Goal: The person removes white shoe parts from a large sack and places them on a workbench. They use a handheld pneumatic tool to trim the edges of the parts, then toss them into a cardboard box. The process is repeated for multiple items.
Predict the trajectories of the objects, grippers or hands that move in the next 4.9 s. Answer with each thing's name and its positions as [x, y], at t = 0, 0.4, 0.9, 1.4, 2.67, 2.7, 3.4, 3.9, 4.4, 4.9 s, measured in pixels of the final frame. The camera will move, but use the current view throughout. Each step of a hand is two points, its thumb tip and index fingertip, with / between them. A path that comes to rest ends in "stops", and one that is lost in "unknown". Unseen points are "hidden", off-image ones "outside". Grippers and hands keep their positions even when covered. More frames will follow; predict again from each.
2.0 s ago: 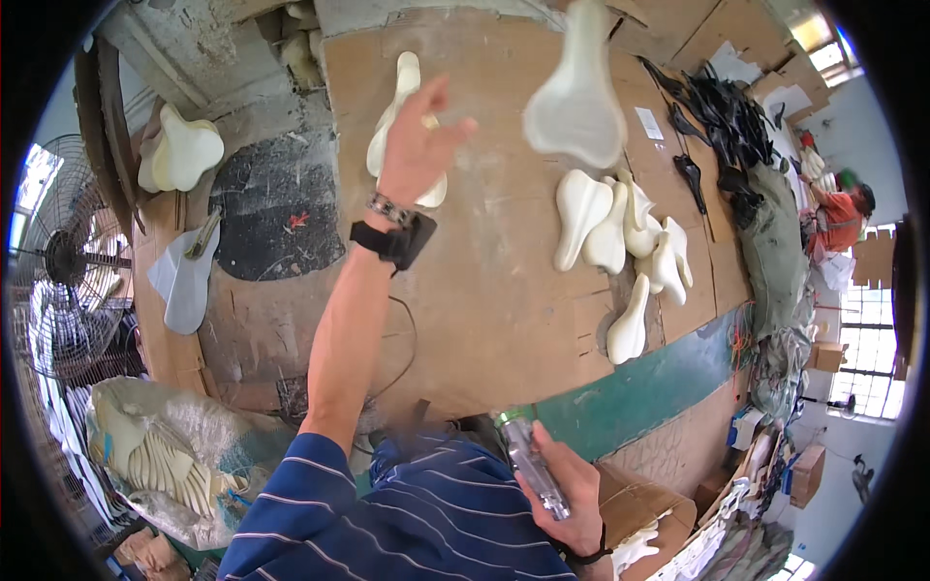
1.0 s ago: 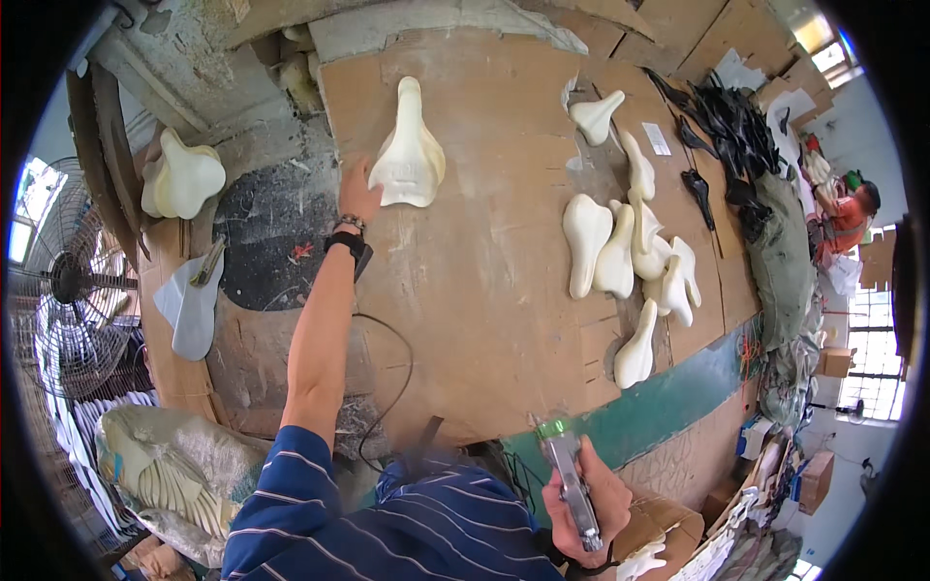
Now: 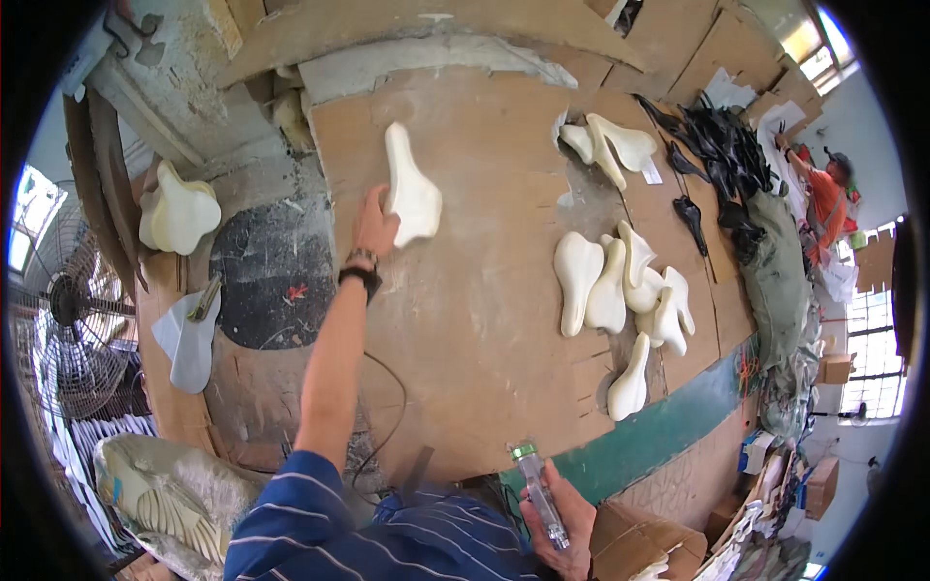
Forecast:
metal pneumatic spray gun: [539, 494] [529, 488] [477, 457] [334, 379] [317, 399] stops
large woven sack: [171, 501] [171, 501] [171, 501] [171, 501] [215, 533] [218, 531] [225, 512] [208, 517] stops
white foam saddle piece: [411, 192] [672, 182] [662, 273] stops
small stack of foam saddle pieces: hidden hidden hidden [200, 566] [268, 558] [267, 559] [266, 566] [245, 538] [245, 525] [245, 521]
white foam saddle piece: hidden hidden [195, 517] [195, 517] [195, 517] [195, 517] [195, 517] [195, 517] [195, 517] [200, 491]
left hand: [389, 222]/[381, 194] [611, 384]/[627, 318] [238, 547]/[223, 531] outside/[184, 574] outside outside outside/[294, 561] [270, 561]/[255, 551] [216, 522]/[220, 515] [214, 492]/[205, 491]
right hand: [523, 503]/[545, 465] [519, 508]/[517, 492] [475, 475]/[473, 436] [343, 398]/[340, 357] [277, 538]/[246, 532] [277, 538]/[246, 533] [294, 550]/[235, 535] [284, 546]/[222, 492] [282, 530]/[222, 484] [281, 530]/[228, 485]

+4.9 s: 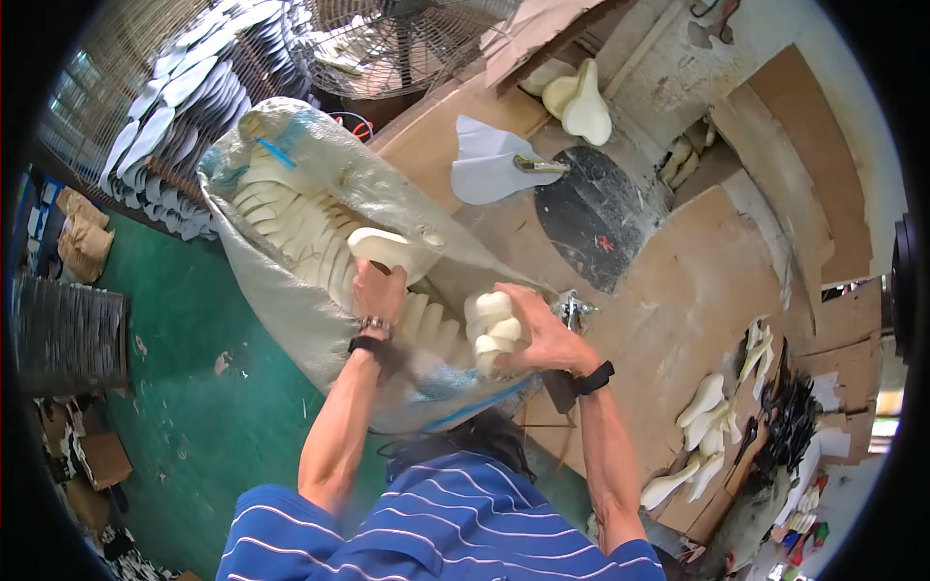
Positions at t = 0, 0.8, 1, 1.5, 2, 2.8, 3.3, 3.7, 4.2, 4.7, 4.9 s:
small stack of foam saddle pieces: [494, 331] [588, 358] [755, 395] [644, 415] [630, 405] [645, 385] [713, 294] [689, 293] stops
white foam saddle piece: [392, 251] [637, 211] [812, 266] [657, 382] [641, 369] [648, 353] [723, 273] [716, 258] stops
left hand: [399, 267]/[381, 254] [565, 279]/[654, 211] [811, 302]/[869, 280] [635, 389]/[654, 374] [620, 378]/[630, 363] [641, 363]/[652, 352] [704, 292]/[721, 268] [436, 200]/[420, 174] [286, 172]/[273, 159] [245, 138]/[229, 114] [268, 158]/[240, 125]
right hand: [502, 368]/[499, 290] [547, 403]/[671, 253] [704, 436]/[817, 300] [640, 427]/[661, 387] [621, 422]/[645, 409] [643, 389]/[670, 381] [684, 296]/[710, 303] [690, 289]/[711, 299] [643, 355]/[659, 333] [556, 332]/[567, 302] [534, 321]/[542, 290]

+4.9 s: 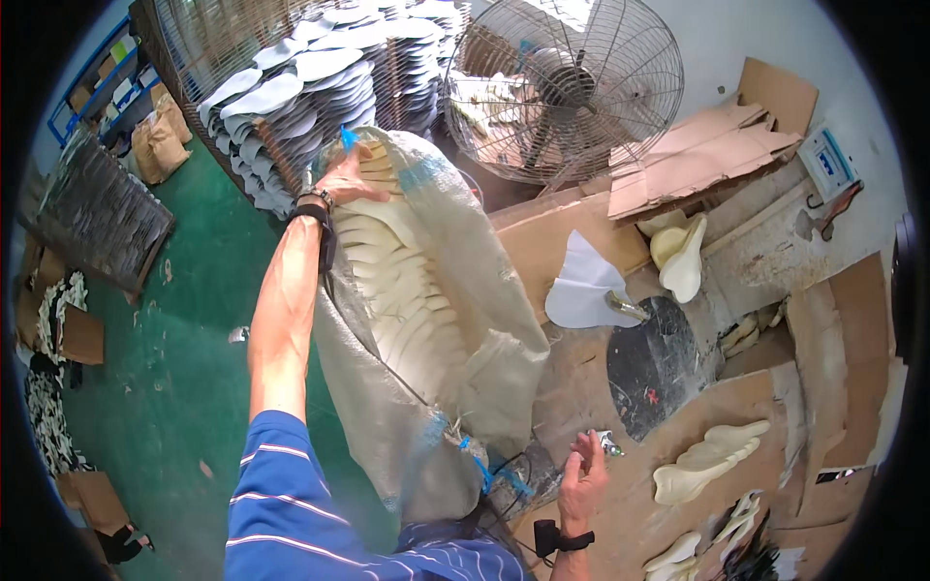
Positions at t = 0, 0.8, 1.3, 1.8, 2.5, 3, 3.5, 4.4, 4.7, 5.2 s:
metal pneumatic spray gun: [602, 444] [602, 444] [602, 444] [602, 444] [602, 444] [602, 444] [602, 444] [602, 444] [577, 464] outside
stack of yellowish foam saddle pieces: [371, 167] [363, 167] [433, 226] [659, 483] [645, 531] [648, 506] [646, 515] [637, 522] stops
white foam saddle piece: hidden hidden hidden hidden [594, 533] [577, 521] [586, 530] [589, 537] [589, 537] hidden
left hand: [383, 196]/[365, 145] [373, 210]/[371, 145] [399, 236]/[415, 174] [591, 468]/[692, 394] [649, 512]/[676, 513] [594, 525]/[615, 487] [591, 538]/[612, 503] [568, 432]/[576, 406] [571, 463]/[579, 437] outside
right hand: [574, 458]/[592, 433] [548, 473]/[561, 451] [552, 476]/[564, 456] [571, 528]/[661, 492] [597, 549]/[616, 541] [588, 538]/[600, 534] [660, 514]/[674, 503] outside [528, 580]/[543, 577] outside

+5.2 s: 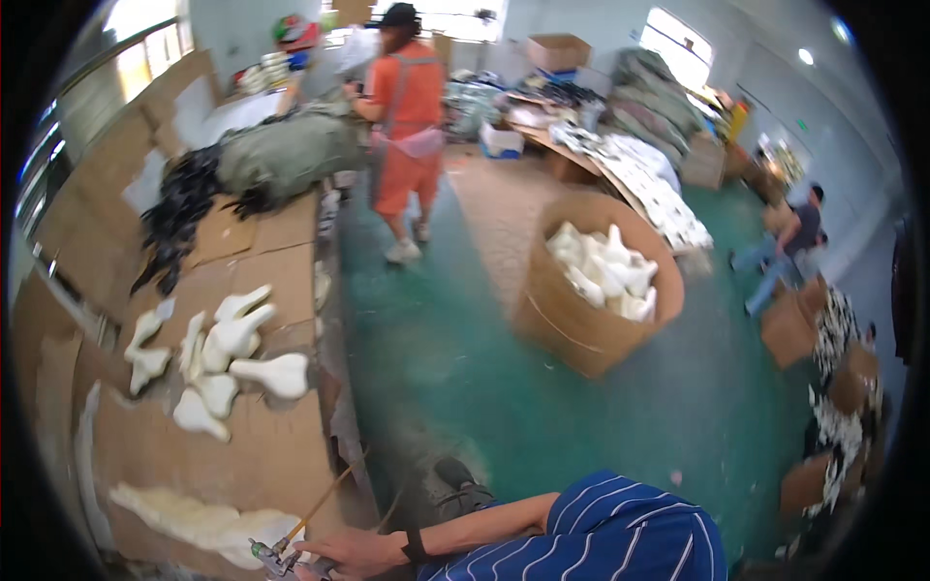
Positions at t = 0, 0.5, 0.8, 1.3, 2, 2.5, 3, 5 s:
metal pneumatic spray gun: [276, 559] [411, 386] [441, 389] [494, 392] hidden hidden hidden [400, 534]
left hand: [311, 569]/[296, 562] [428, 421]/[416, 419] [475, 400]/[466, 407] [496, 436]/[492, 433] [461, 509]/[454, 507] [484, 512]/[482, 500] [495, 510]/[493, 495] [384, 558]/[375, 561]
right hand: [332, 571]/[299, 550] [438, 414]/[428, 388] [479, 393]/[478, 377] [496, 428]/[497, 413] [449, 512]/[447, 490] [414, 545]/[408, 529] [429, 554]/[424, 532] [439, 518]/[389, 511]

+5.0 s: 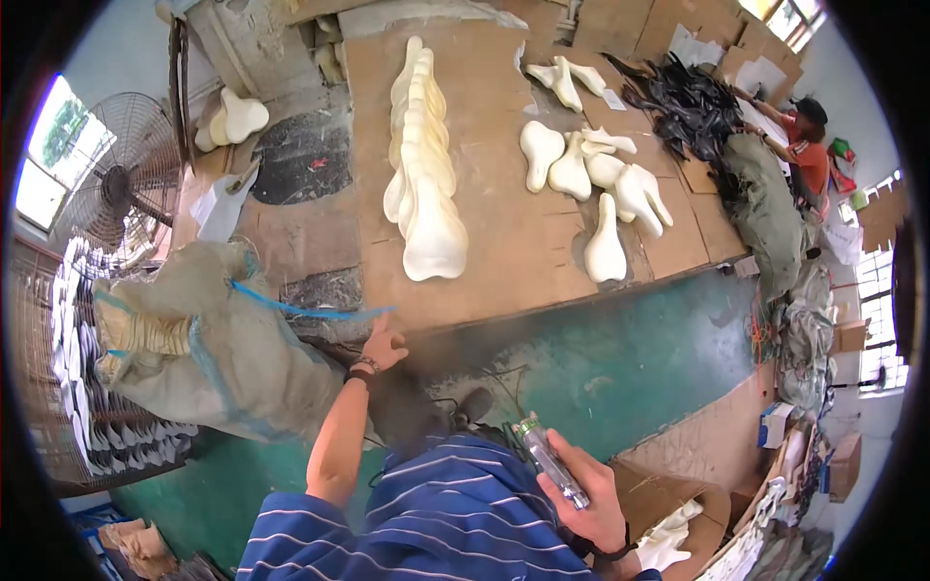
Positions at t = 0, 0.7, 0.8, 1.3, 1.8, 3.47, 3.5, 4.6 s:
metal pneumatic spray gun: [548, 460] [540, 450] [535, 453] [536, 424] [528, 400] [501, 371] [503, 371] [476, 361]
white foam saddle piece: [433, 240] [438, 246] [439, 245] [434, 254] [393, 278] [503, 120] [521, 118] hidden
white foam saddle piece: hidden hidden hidden hidden [434, 224] [543, 172] [560, 171] [610, 188]
left hand: [404, 353]/[400, 341] [410, 264]/[404, 249] [411, 264]/[405, 251] [405, 274]/[397, 261] [371, 304]/[365, 285] [511, 189]/[509, 156] [518, 188]/[516, 155] [394, 206]/[391, 192]
right hand: [542, 481]/[555, 434] [525, 463]/[545, 416] [524, 468]/[540, 424] [520, 440]/[539, 387] [516, 414]/[535, 362] [488, 387]/[514, 342] [488, 387]/[515, 342] [459, 375]/[484, 326]

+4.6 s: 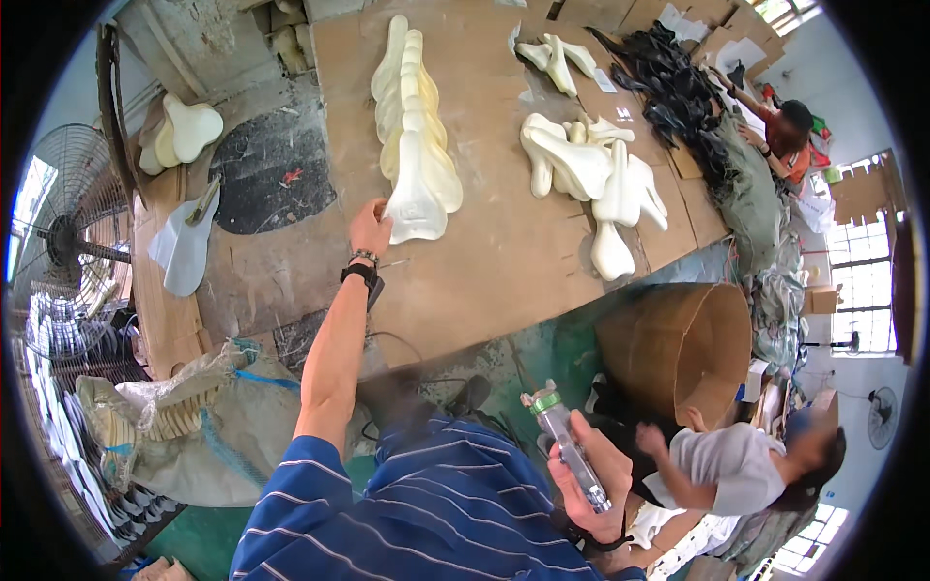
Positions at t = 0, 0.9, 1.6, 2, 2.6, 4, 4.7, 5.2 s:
metal pneumatic spray gun: [568, 449] [564, 422] [589, 409] [619, 391] [712, 307] hidden hidden [624, 396]
white foam saddle piece: [414, 200] [356, 245] [472, 185] [671, 143] [746, 241] hidden hidden hidden
left hand: [388, 220]/[382, 203] [340, 280]/[330, 262] [424, 225]/[414, 199] [567, 185]/[551, 150] [560, 328]/[554, 317] [587, 474]/[586, 462] [589, 404]/[582, 387] [464, 321]/[450, 306]
right hand: [551, 461]/[572, 415] [557, 437]/[567, 392] [577, 428]/[602, 376] [610, 418]/[636, 362] [682, 382]/[721, 315] [707, 429]/[722, 405] [651, 398]/[691, 365] [604, 429]/[650, 364]

